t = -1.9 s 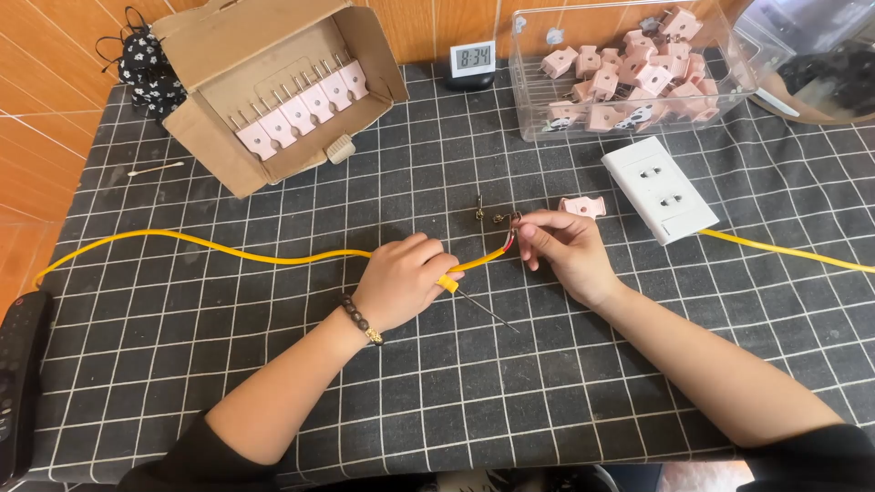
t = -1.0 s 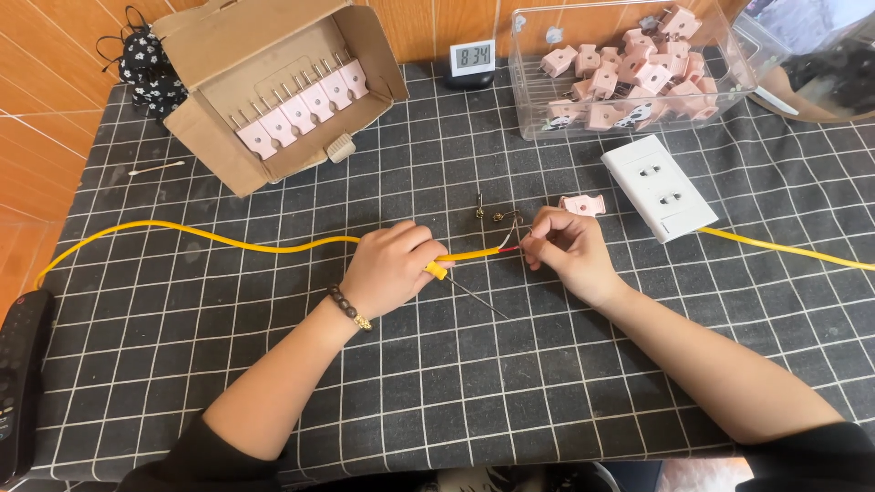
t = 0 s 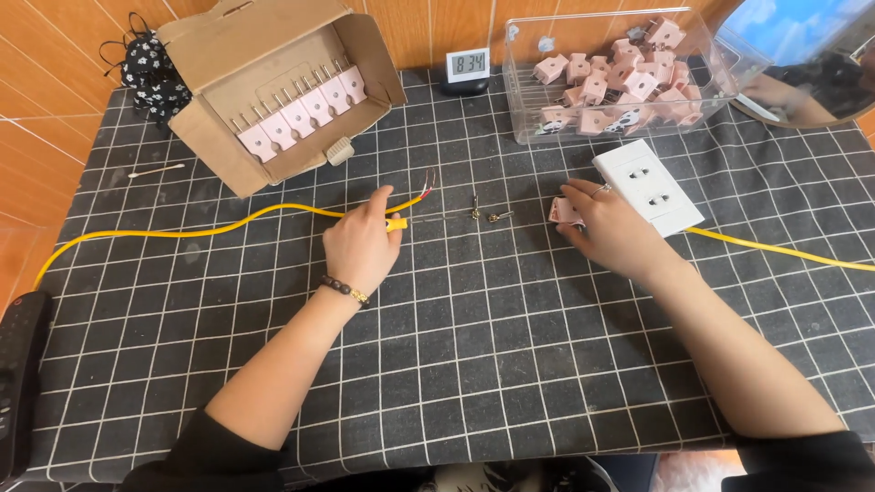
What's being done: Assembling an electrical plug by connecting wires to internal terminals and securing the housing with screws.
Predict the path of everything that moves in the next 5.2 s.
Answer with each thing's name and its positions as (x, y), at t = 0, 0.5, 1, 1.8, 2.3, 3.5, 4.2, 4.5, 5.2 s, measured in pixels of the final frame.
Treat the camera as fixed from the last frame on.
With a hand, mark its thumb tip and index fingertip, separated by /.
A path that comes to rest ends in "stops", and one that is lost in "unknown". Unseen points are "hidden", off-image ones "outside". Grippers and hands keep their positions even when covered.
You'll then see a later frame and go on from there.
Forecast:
yellow-handled screwdriver: (403, 223) (415, 239) (434, 265) (431, 262) (410, 261) (437, 233) (464, 249) stops
pink plug housing base: (569, 209) (597, 193) (565, 227) (508, 287) (504, 251) (526, 237) (538, 222) (534, 225) (528, 231)
metal plug prong: (498, 216) (498, 216) (495, 224) (472, 300) (472, 269) (520, 232) (529, 211) (525, 214) (518, 220)
left hand: (395, 221)/(386, 194) (413, 224)/(410, 202) (438, 241)/(439, 237) (479, 295)/(484, 277) (468, 264)/(469, 250) (448, 247)/(435, 219) (453, 262)/(460, 244) (461, 265)/(475, 254) (465, 268)/(473, 265)
right hand: (565, 228)/(563, 194) (598, 178)/(568, 170) (511, 236)/(511, 220) (484, 290)/(477, 281) (497, 263)/(471, 247) (508, 241)/(498, 237) (526, 224)/(517, 219) (522, 228)/(520, 218) (517, 236)/(517, 225)

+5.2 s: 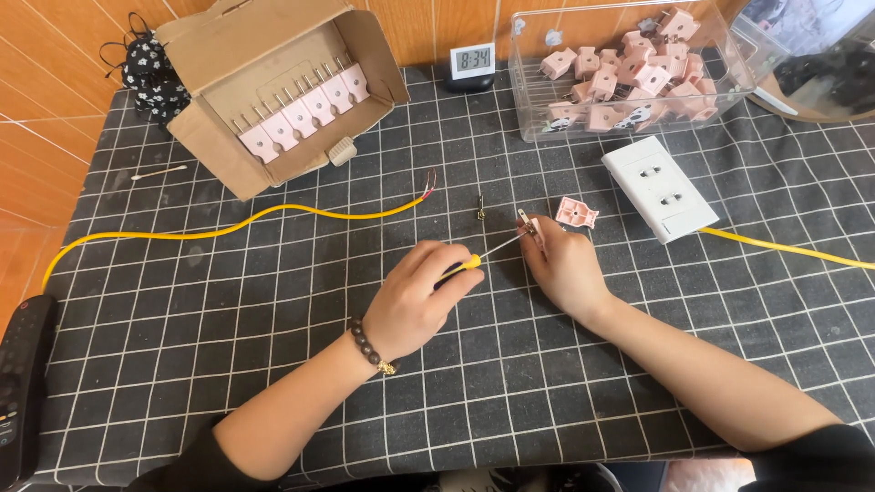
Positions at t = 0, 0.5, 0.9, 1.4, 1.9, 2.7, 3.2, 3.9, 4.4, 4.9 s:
yellow-handled screwdriver: (473, 261) (467, 257) (466, 258) (443, 222) (454, 249) (476, 295) (477, 286) (464, 281) stops
pink plug housing base: (536, 234) (535, 234) (534, 233) (552, 221) (540, 224) (544, 226) (534, 231) (503, 289) stops
metal plug prong: (526, 223) (526, 223) (526, 224) (545, 207) (545, 212) (549, 212) (538, 218) (492, 268) stops
metal plug prong: (480, 209) (480, 209) (480, 209) (480, 209) (501, 247) (489, 288) (493, 291) (488, 282) stops
left hand: (471, 274)/(480, 271) (462, 263)/(460, 249) (473, 270)/(472, 243) (436, 238)/(446, 226) (451, 248)/(458, 246) (469, 295)/(491, 280) (477, 287)/(484, 282) (475, 282)/(482, 276) stops
right hand: (525, 238)/(525, 227) (523, 238)/(524, 229) (524, 238)/(524, 231) (533, 214)/(530, 243) (530, 213)/(515, 229) (536, 212)/(516, 232) (524, 219)/(508, 234) (495, 275)/(489, 298) (496, 265)/(491, 301) (487, 284)/(497, 310)

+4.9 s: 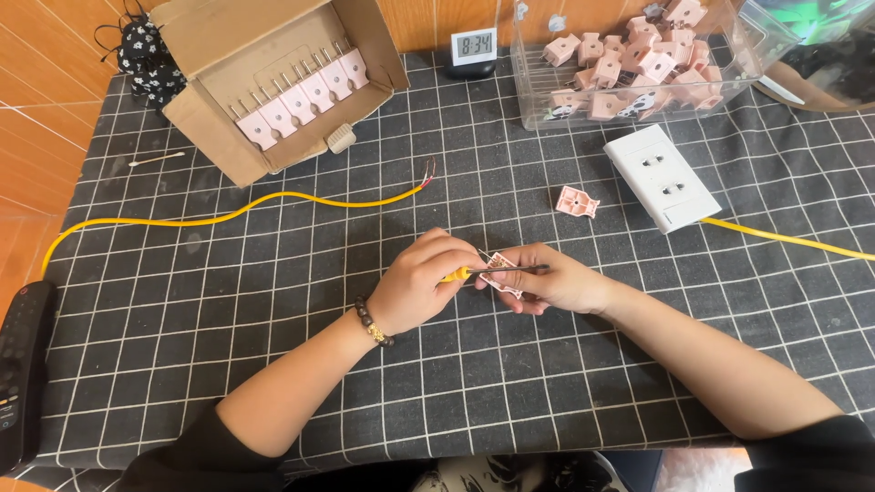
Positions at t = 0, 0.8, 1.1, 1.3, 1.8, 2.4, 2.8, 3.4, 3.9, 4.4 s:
yellow-handled screwdriver: (465, 273) (459, 230) (460, 236) (460, 237) (459, 238) (466, 237) (467, 240) (465, 238) (444, 228) (438, 229)
pink plug housing base: (502, 275) (543, 207) (538, 209) (536, 212) (533, 218) (533, 216) (532, 219) (532, 218) (569, 199) (511, 250)
pink plug housing cover: (576, 202) (576, 202) (576, 202) (576, 202) (576, 202) (576, 202) (576, 202) (576, 202) (589, 207) (482, 254)
metal plug prong: (496, 258) (549, 195) (541, 195) (538, 198) (530, 204) (530, 202) (528, 203) (529, 202) (562, 187) (508, 228)
metal plug prong: (487, 265) (536, 195) (530, 196) (527, 199) (522, 205) (523, 204) (521, 205) (521, 203) (553, 191) (495, 234)
left hand: (469, 271)/(484, 264) (457, 247)/(456, 224) (458, 247)/(458, 231) (459, 249)/(458, 234) (456, 244)/(448, 226) (461, 252)/(470, 243) (463, 252)/(474, 244) (454, 246)/(471, 245) (437, 238)/(440, 225) (486, 280)/(481, 228)
right hand: (487, 272)/(497, 298) (541, 203)/(521, 202) (536, 206)/(521, 214) (531, 214)/(521, 212) (531, 226)/(528, 214) (530, 223)/(527, 235) (529, 225)/(530, 241) (528, 223)/(529, 241) (567, 208)/(572, 218) (512, 243)/(489, 259)

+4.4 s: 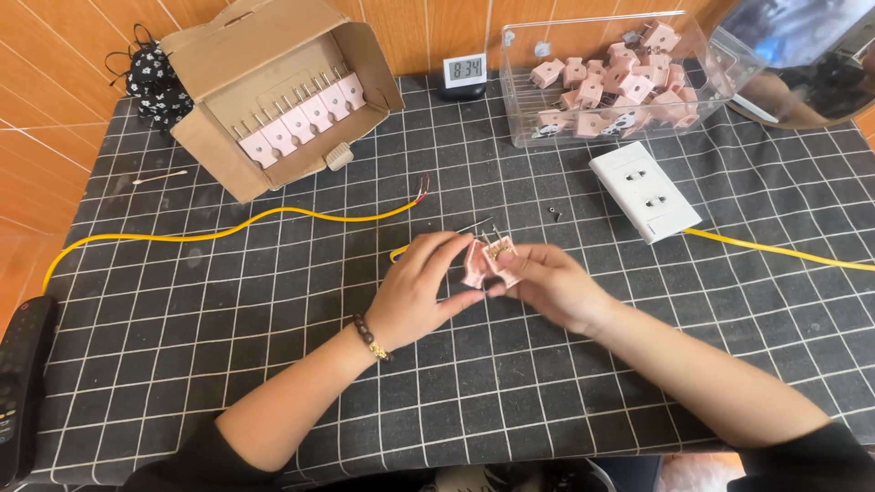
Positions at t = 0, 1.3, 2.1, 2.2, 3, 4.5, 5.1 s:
pink plug housing base: (503, 260) (483, 271) (497, 267) (532, 224) (490, 276) (482, 263) (479, 263)
pink plug housing cover: (474, 264) (472, 275) (494, 263) (530, 221) (487, 273) (475, 265) (473, 267)
metal plug prong: (499, 239) (476, 244) hidden hidden hidden (469, 245) (471, 244)
metal plug prong: (487, 245) (465, 246) hidden hidden hidden (459, 247) (461, 246)
left hand: (479, 289)/(473, 239) (484, 299)/(469, 254) (490, 303)/(485, 260) (477, 281)/(477, 259) (445, 262)/(453, 246) (471, 275)/(473, 267) (479, 276)/(474, 255)
right hand: (503, 253)/(482, 269) (497, 254)/(462, 269) (490, 271)/(484, 258) (527, 234)/(529, 217) (485, 286)/(472, 275) (472, 288)/(469, 270) (475, 289)/(465, 266)

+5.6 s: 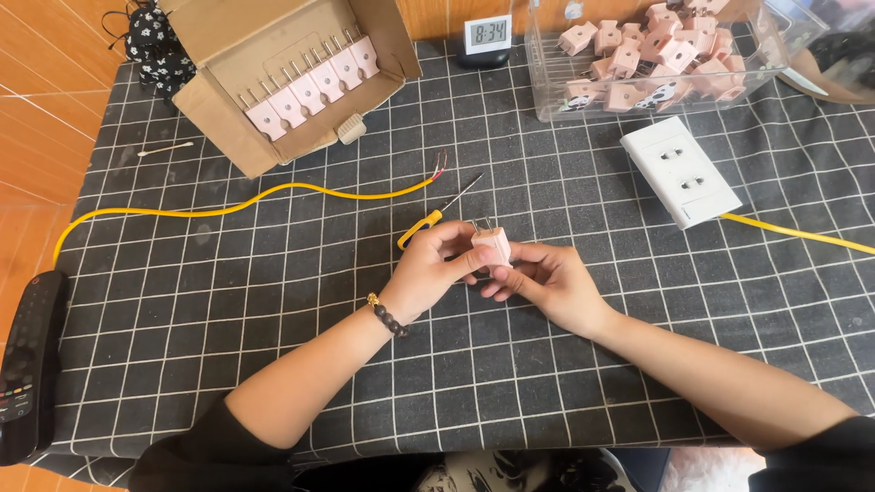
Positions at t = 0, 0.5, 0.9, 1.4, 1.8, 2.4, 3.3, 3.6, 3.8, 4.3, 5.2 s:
yellow-handled screwdriver: (436, 215) (436, 215) (436, 215) (436, 215) (436, 215) (436, 215) (436, 215) (438, 216) (438, 216) (471, 212) (480, 229)
pink plug housing base: (498, 246) (459, 214) (461, 217) (476, 234) (481, 239) (506, 260) (497, 245) (537, 213) (574, 178) (559, 190) (550, 194)
pink plug housing cover: (488, 249) (450, 214) (454, 218) (469, 235) (474, 240) (498, 262) (490, 246) (536, 216) (573, 180) (557, 193) (543, 197)
metal plug prong: (488, 224) hidden hidden hidden (478, 208) (506, 234) (498, 220) (551, 179) (585, 153) (567, 164) (554, 171)
metal plug prong: (477, 225) hidden hidden hidden (465, 211) (494, 234) (485, 219) (537, 177) (571, 151) (552, 163) (541, 169)
left hand: (495, 251)/(491, 240) (447, 209)/(453, 206) (452, 211)/(458, 206) (474, 229)/(475, 215) (480, 234)/(484, 220) (497, 264)/(509, 240) (488, 247)/(490, 231) (464, 231)/(473, 214) (426, 230)/(440, 203) (462, 230)/(461, 211) (468, 238)/(475, 229)
right hand: (492, 275)/(481, 246) (487, 289)/(477, 245) (482, 298)/(470, 272) (503, 277)/(496, 270) (496, 272)/(496, 269) (499, 252)/(494, 259) (497, 267)/(493, 247) (530, 234)/(530, 214) (571, 193)/(568, 187) (555, 202)/(554, 195) (536, 214)/(544, 202)

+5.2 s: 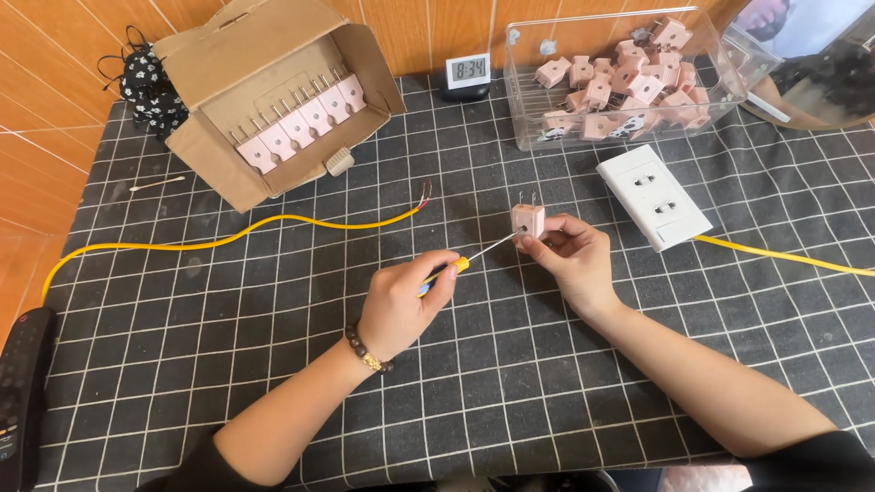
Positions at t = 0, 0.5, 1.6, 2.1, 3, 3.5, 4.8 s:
metal plug prong: (535, 200) (524, 202) (521, 202) (522, 202) (520, 205) (519, 211) (514, 212)
metal plug prong: (522, 198) (515, 202) (513, 202) (514, 202) (512, 205) (512, 209) (505, 210)
left hand: (453, 268)/(459, 259) (453, 268)/(468, 260) (448, 266)/(453, 252) (454, 267)/(451, 246) (458, 272)/(464, 264) (451, 275)/(464, 255) (463, 283)/(469, 269)

